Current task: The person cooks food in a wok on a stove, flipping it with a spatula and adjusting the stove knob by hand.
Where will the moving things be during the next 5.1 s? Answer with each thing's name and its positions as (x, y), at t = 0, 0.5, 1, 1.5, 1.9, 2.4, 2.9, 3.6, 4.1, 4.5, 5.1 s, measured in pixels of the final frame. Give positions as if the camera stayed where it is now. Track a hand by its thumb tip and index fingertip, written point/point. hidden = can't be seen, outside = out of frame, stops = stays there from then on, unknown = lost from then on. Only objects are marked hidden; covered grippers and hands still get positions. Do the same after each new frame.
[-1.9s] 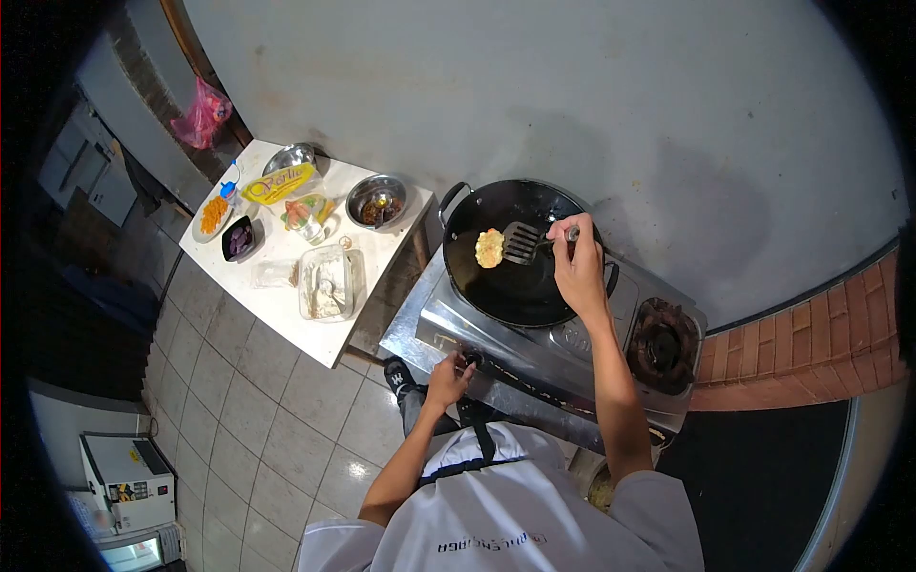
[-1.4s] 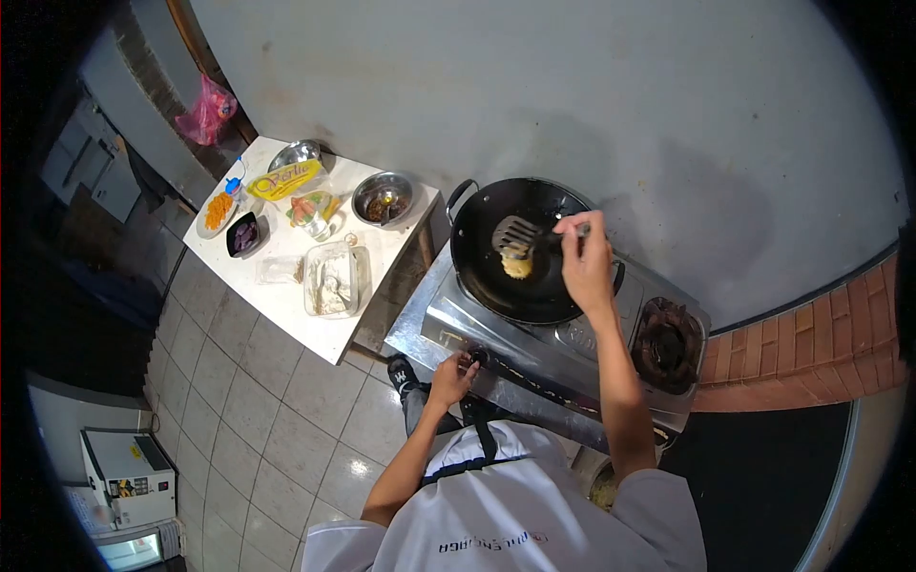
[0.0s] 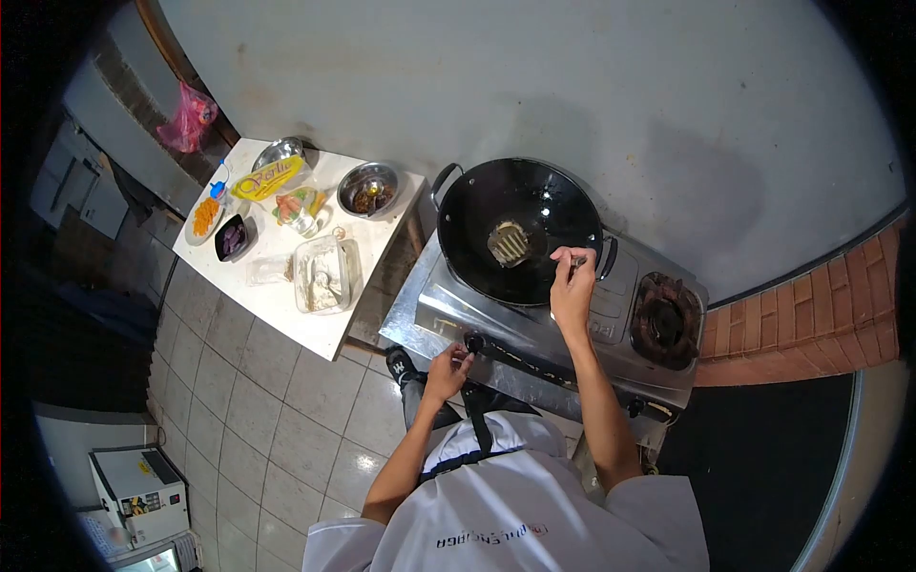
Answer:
slotted metal spatula: (530, 252) (531, 252) (531, 250) (537, 249) (559, 248) (543, 248) (540, 251) (541, 245) (532, 225) (548, 237) (544, 241)
right hand: (564, 252)/(564, 253) (569, 251)/(569, 252) (567, 246)/(569, 247) (575, 240)/(577, 243) (598, 236)/(595, 239) (582, 236)/(579, 240) (579, 247)/(576, 250) (572, 230)/(575, 233) (547, 208)/(554, 205) (577, 215)/(580, 215) (582, 220)/(581, 225)

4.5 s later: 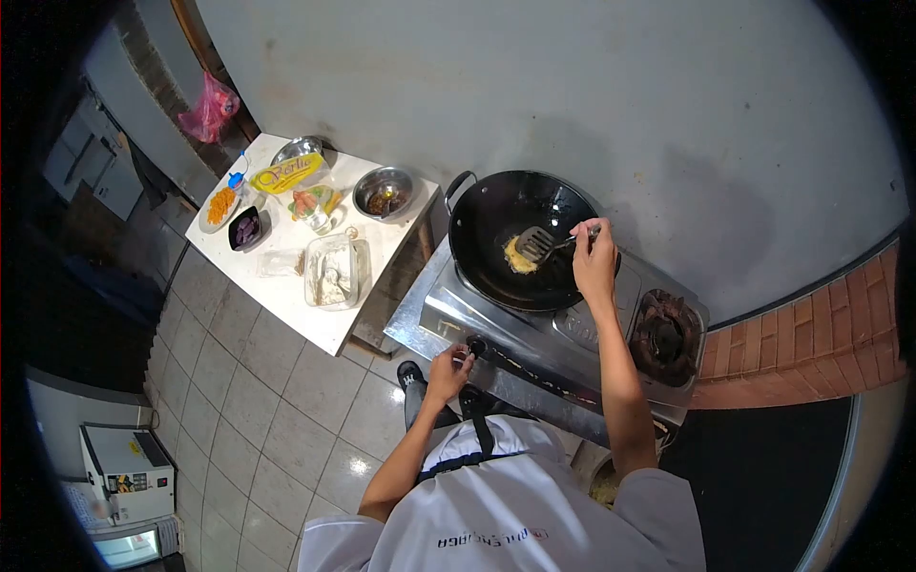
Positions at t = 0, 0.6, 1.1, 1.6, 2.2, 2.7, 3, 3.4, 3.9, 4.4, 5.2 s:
round golden fritter: (521, 255) (521, 255) (521, 255) (521, 255) (521, 255) (521, 255) (521, 255) (521, 255) (521, 255) (506, 241) (514, 231)
left hand: (472, 356)/(466, 350) (472, 357)/(465, 350) (473, 356)/(467, 350) (474, 354)/(467, 349) (474, 351)/(466, 349) (476, 350)/(465, 348) (476, 350)/(465, 349) (474, 350)/(465, 349) (473, 359)/(466, 355) (455, 363)/(454, 359) (474, 356)/(467, 351)
right hand: (582, 225)/(586, 226) (588, 231)/(586, 236) (584, 239)/(587, 242) (580, 243)/(585, 245) (583, 252)/(583, 257) (580, 255)/(584, 255) (579, 254)/(582, 254) (606, 230)/(603, 232) (596, 228)/(592, 227) (585, 244)/(580, 240) (588, 217)/(583, 223)

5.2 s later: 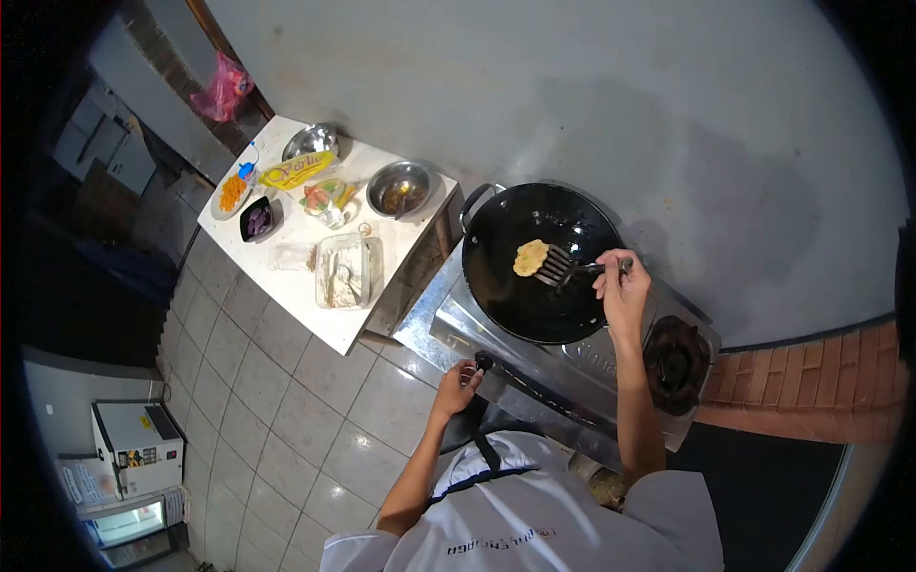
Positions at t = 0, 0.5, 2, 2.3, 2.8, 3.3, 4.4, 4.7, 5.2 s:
slotted metal spatula: (577, 267) (561, 270) (559, 289) (570, 287) (564, 292) stops
right hand: (611, 256)/(605, 261) (612, 259)/(602, 261) (591, 288)/(595, 289) (615, 290)/(615, 291) (606, 289)/(607, 291) (591, 287)/(595, 289) (593, 277)/(597, 280) stops

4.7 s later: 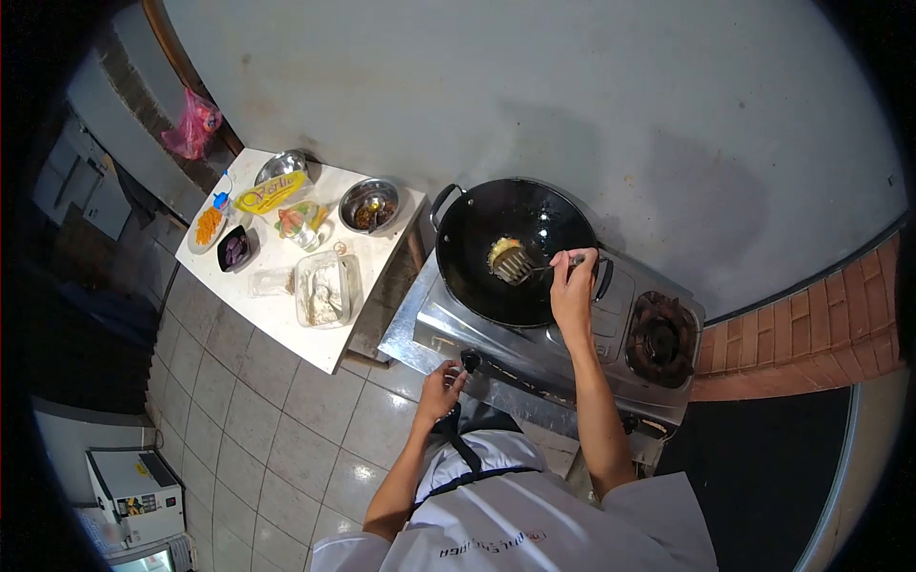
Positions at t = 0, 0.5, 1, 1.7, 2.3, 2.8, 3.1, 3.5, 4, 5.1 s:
slotted metal spatula: (535, 267) (535, 270) (568, 257) (533, 266) (536, 266) (537, 262) (552, 245) (563, 269) (541, 252) (540, 266)
right hand: (564, 253)/(570, 255) (562, 255)/(569, 257) (616, 250)/(617, 251) (571, 260)/(576, 262) (561, 265)/(567, 266) (562, 251)/(567, 253) (587, 236)/(591, 239) (583, 243)/(586, 246) (561, 219)/(568, 222) (579, 253)/(577, 257)

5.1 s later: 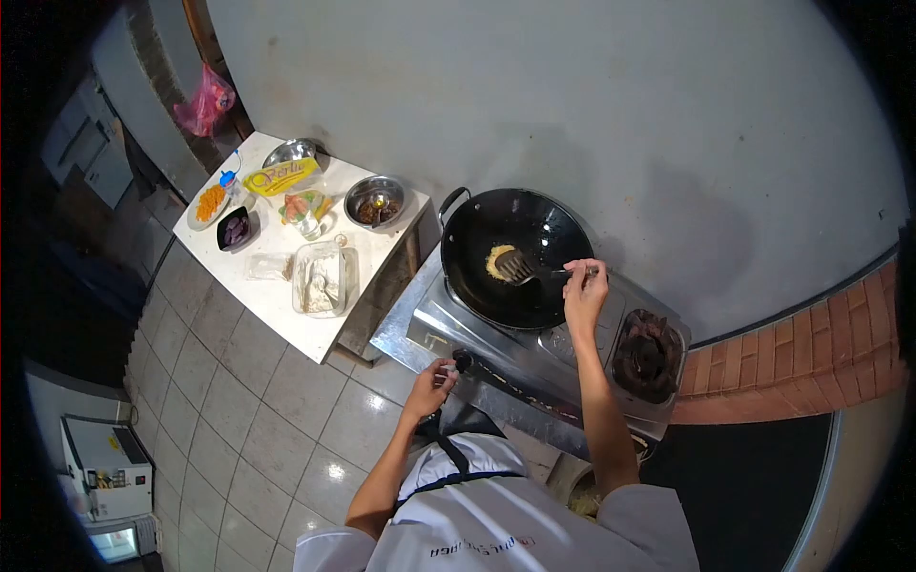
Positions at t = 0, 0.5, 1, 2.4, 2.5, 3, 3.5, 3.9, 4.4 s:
slotted metal spatula: (540, 273) (534, 274) (543, 271) (572, 249) (576, 251) (556, 273) (556, 278) (548, 284) (544, 286)
right hand: (579, 263)/(576, 267) (574, 270)/(577, 271) (568, 266)/(571, 266) (605, 228)/(606, 229) (605, 231)/(608, 231) (581, 264)/(583, 264) (576, 271)/(571, 273) (575, 283)/(570, 284) (567, 283)/(564, 285)

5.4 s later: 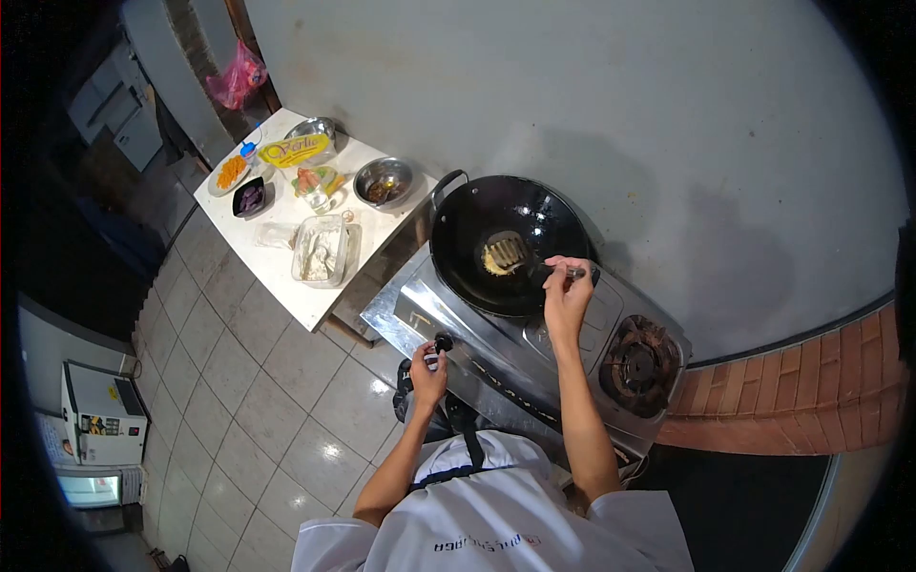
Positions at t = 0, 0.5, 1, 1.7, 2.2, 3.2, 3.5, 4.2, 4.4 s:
right hand: (558, 264)/(556, 264) (549, 270)/(547, 270) (544, 268)/(544, 266) (556, 269)/(554, 271) (545, 270)/(548, 268) (568, 268)/(562, 268) (551, 273)/(548, 273) stops

